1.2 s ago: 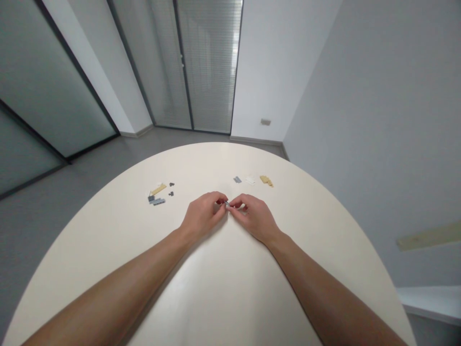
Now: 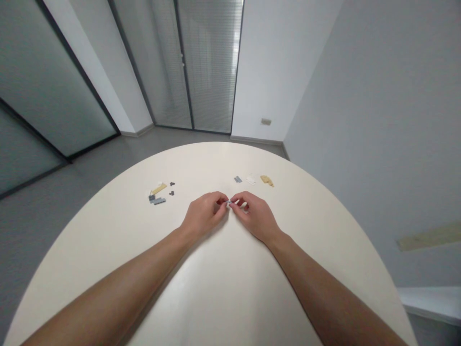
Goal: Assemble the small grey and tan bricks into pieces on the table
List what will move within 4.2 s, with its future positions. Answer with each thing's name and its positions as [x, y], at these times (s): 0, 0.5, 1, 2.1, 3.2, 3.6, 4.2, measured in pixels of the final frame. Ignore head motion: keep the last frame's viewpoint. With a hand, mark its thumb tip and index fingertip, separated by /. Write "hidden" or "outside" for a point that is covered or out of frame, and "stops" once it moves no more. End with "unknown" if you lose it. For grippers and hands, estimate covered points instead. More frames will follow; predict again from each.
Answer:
small grey brick: [229, 203] [232, 199] [237, 200] [240, 179] stops
right hand: [232, 205]/[230, 204] [237, 202]/[234, 201] [241, 202]/[239, 201] [242, 179]/[242, 179] [242, 184]/[243, 182] [238, 190]/[240, 187] [234, 207]/[239, 191]

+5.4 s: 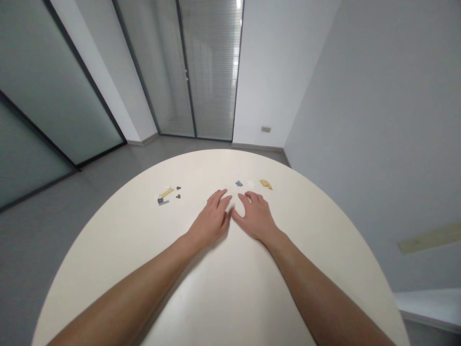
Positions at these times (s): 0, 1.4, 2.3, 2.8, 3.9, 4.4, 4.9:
left hand: [225, 213]/[233, 199] [224, 203]/[226, 202] [225, 203]/[226, 203] stops
right hand: [234, 209]/[239, 195] [234, 203]/[232, 200] stops

